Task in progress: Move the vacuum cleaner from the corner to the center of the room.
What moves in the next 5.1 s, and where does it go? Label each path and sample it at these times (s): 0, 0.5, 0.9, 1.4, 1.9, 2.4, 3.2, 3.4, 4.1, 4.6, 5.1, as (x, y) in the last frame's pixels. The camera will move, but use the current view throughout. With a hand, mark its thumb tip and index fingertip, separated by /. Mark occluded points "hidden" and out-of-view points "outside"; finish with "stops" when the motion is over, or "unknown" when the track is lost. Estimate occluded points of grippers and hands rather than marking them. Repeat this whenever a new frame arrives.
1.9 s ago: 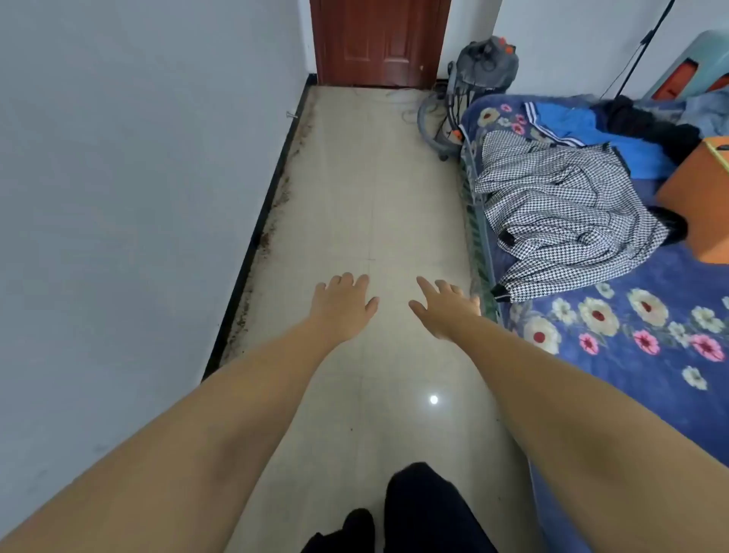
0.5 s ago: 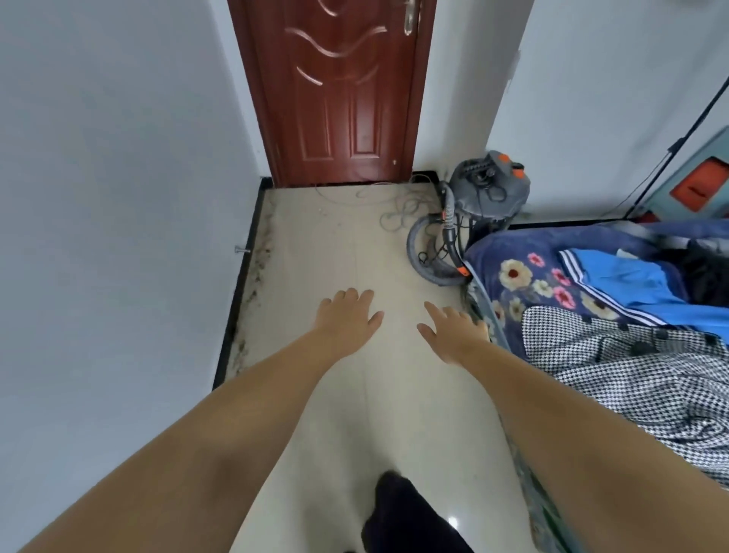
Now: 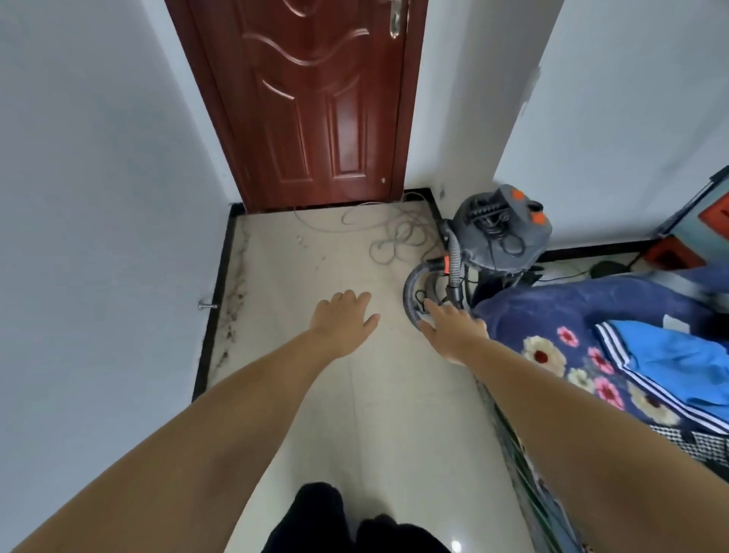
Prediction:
gray canister vacuum cleaner with orange knobs: (499, 237) (499, 237) (499, 237) (498, 235) (493, 242) (478, 246) (421, 274) (412, 290) (403, 374) (413, 494) outside
black power cord with plug: (496, 226) (496, 226) (496, 226) (496, 226) (480, 225) (460, 233) (404, 274) (395, 294) (384, 390) (389, 522) outside
ribbed vacuum hose with orange-tipped handle: (450, 274) (450, 274) (450, 274) (450, 274) (440, 271) (431, 280) (399, 323) (398, 344) (401, 452) outside outside
left hand: (375, 312)/(364, 296) (411, 195)/(408, 192) (468, 180)/(467, 178) (482, 199)/(481, 190) (478, 218)/(478, 198) (457, 227)/(444, 209) (397, 272)/(371, 262) (389, 293)/(360, 282) (378, 391)/(338, 379) (381, 528)/(331, 509) outside
right hand: (421, 319)/(426, 298) (461, 217)/(470, 214) (495, 202)/(502, 206) (499, 211)/(507, 228) (487, 215)/(500, 227) (468, 224)/(483, 234) (410, 265)/(432, 267) (402, 285)/(424, 285) (393, 385)/(419, 376) (401, 525)/(430, 502) outside

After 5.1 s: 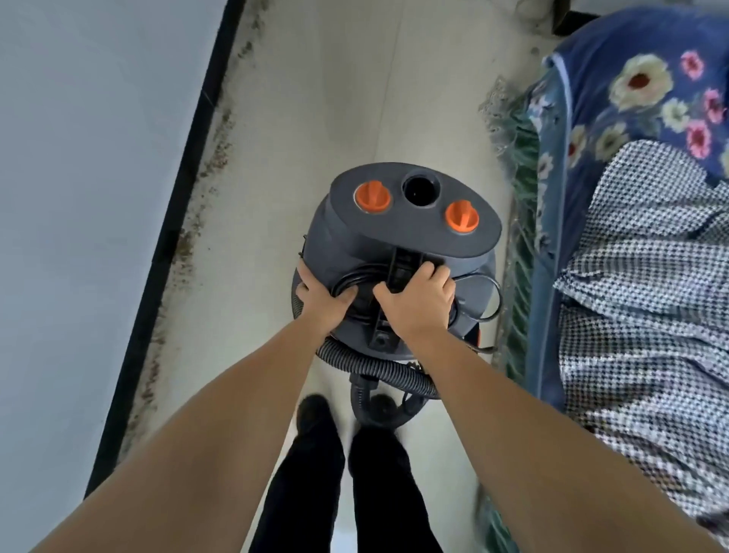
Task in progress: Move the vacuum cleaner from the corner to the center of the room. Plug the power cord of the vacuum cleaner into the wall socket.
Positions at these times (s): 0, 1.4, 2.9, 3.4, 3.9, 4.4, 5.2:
gray canister vacuum cleaner with orange knobs: (396, 265) (339, 506) outside stops
black power cord with plug: (364, 285) (383, 503) hidden hidden outside outside outside
ribbed vacuum hose with orange-tipped handle: (374, 368) outside stops
left hand: (355, 286)/(302, 260) (350, 527)/(308, 469) unknown
right hand: (379, 283)/(420, 274) (379, 517)/(399, 478) unknown

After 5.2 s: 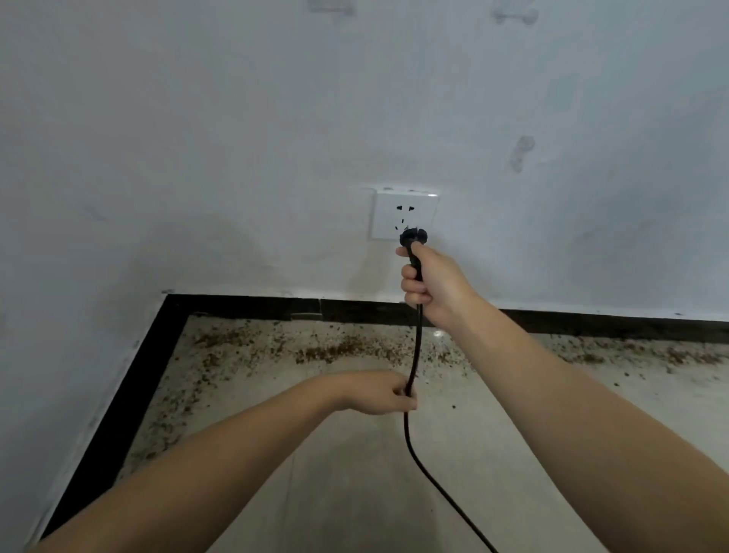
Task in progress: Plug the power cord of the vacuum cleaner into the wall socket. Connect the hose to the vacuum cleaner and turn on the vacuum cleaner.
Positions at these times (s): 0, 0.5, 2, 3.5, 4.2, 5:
black power cord with plug: (416, 359) (415, 332) (509, 458) stops
left hand: (414, 398)/(415, 405) (367, 247)/(379, 170) outside unknown
right hand: (412, 249)/(398, 254) (404, 223)/(391, 233) outside unknown

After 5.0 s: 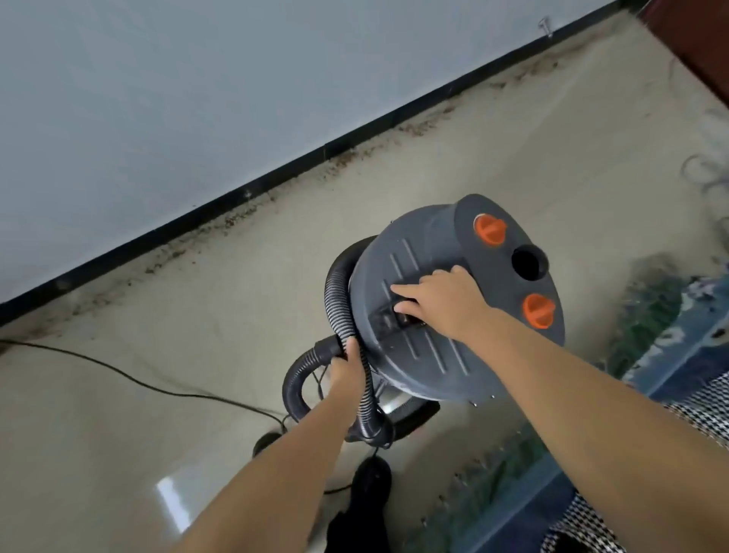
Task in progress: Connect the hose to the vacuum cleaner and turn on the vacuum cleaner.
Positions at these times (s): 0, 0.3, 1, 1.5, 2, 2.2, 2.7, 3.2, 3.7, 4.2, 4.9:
gray canister vacuum cleaner with orange knobs: (450, 306) (426, 293) (422, 299) stops
ribbed vacuum hose with orange-tipped handle: (346, 336) (304, 322) (274, 248) (408, 211) (536, 355) outside outside outside outside (380, 534) (397, 529)
left hand: (349, 337)/(348, 359) (328, 275)/(323, 299) (296, 276)/(298, 253) (429, 229)/(408, 213) (578, 414)/(555, 396) outside/(440, 539) outside outside (189, 513)/(214, 511) (245, 496)/(251, 497) (263, 485)/(268, 494)
right hand: (394, 299)/(388, 278) (359, 265)/(363, 253) (362, 224)/(364, 226) (424, 126)/(428, 148) (609, 340)/(608, 350) (521, 450)/(497, 442) outside outside (419, 479)/(402, 445) (490, 314)/(492, 304) (484, 302)/(492, 299)

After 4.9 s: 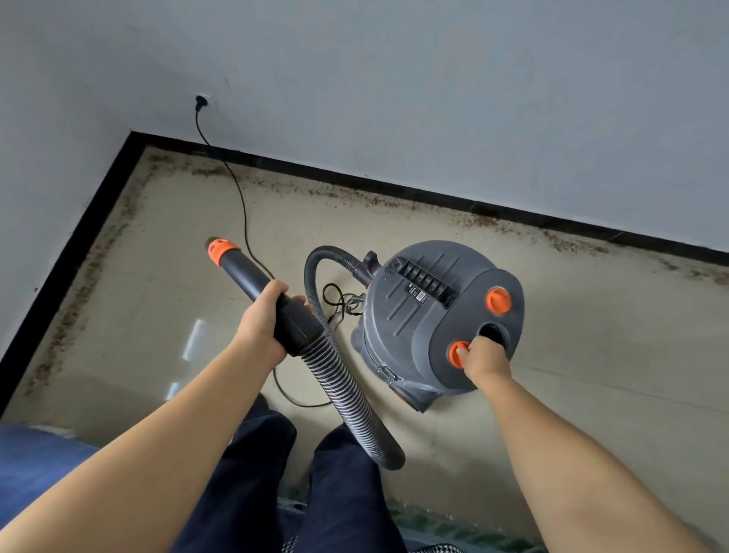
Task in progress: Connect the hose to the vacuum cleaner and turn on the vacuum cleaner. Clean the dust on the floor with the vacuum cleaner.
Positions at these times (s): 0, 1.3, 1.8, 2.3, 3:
ribbed vacuum hose with orange-tipped handle: (319, 353) outside outside outside (133, 326)
left hand: (292, 286)/(288, 296) outside outside outside (141, 322)/(137, 325)
right hand: (463, 347)/(472, 353) outside outside outside (100, 327)/(103, 323)

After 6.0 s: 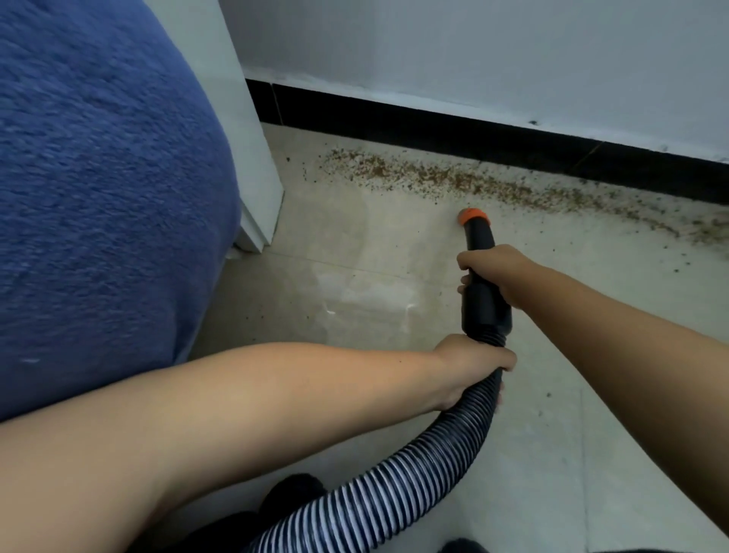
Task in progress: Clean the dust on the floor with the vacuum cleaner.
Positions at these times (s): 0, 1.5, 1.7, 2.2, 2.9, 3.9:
ribbed vacuum hose with orange-tipped handle: (486, 336) (456, 306) (452, 295) (391, 269) (466, 291) (434, 281)
left hand: (509, 371)/(497, 369) (482, 331)/(471, 331) (477, 319)/(468, 319) (413, 275)/(409, 281) (491, 314)/(482, 312) (460, 299)/(451, 298)
right hand: (456, 268)/(471, 263) (422, 244)/(432, 238) (422, 234)/(434, 228) (337, 218)/(349, 214) (436, 229)/(448, 225) (396, 221)/(403, 217)

